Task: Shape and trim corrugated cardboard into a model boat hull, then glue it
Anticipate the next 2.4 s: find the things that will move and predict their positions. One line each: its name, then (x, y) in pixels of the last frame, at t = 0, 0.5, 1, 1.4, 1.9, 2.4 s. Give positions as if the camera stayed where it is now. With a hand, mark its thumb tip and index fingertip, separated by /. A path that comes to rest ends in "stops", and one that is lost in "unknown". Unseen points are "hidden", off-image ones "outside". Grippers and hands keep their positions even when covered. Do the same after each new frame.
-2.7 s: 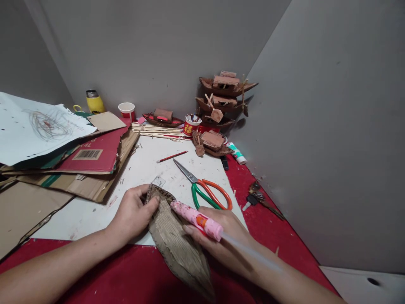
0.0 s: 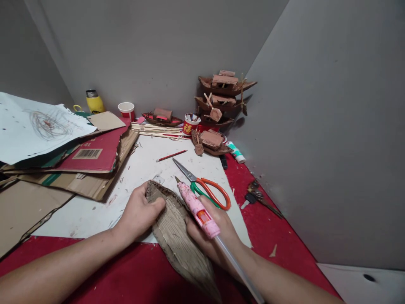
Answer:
cardboard boat hull: (180, 237) (179, 234) (179, 233) (181, 226) (166, 203) (171, 216)
pink hot glue gun: (198, 209) (201, 208) (200, 208) (204, 203) (218, 204) (200, 214)
left hand: (164, 201)/(166, 194) (167, 196)/(166, 197) (167, 195)/(167, 196) (176, 200)/(175, 190) (162, 184)/(159, 181) (167, 193)/(167, 190)
right hand: (191, 220)/(195, 217) (189, 216)/(191, 212) (188, 217)/(185, 208) (190, 214)/(187, 196) (197, 208)/(193, 185) (188, 220)/(195, 222)

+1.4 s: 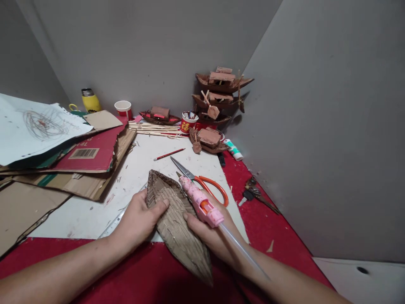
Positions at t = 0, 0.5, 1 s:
cardboard boat hull: (178, 224) (163, 202) (168, 215)
pink hot glue gun: (201, 201) (215, 202) (197, 212)
left hand: (172, 198)/(172, 189) (159, 183)/(156, 180) (164, 191)/(164, 189)
right hand: (187, 212)/(184, 195) (194, 206)/(190, 184) (185, 218)/(192, 220)

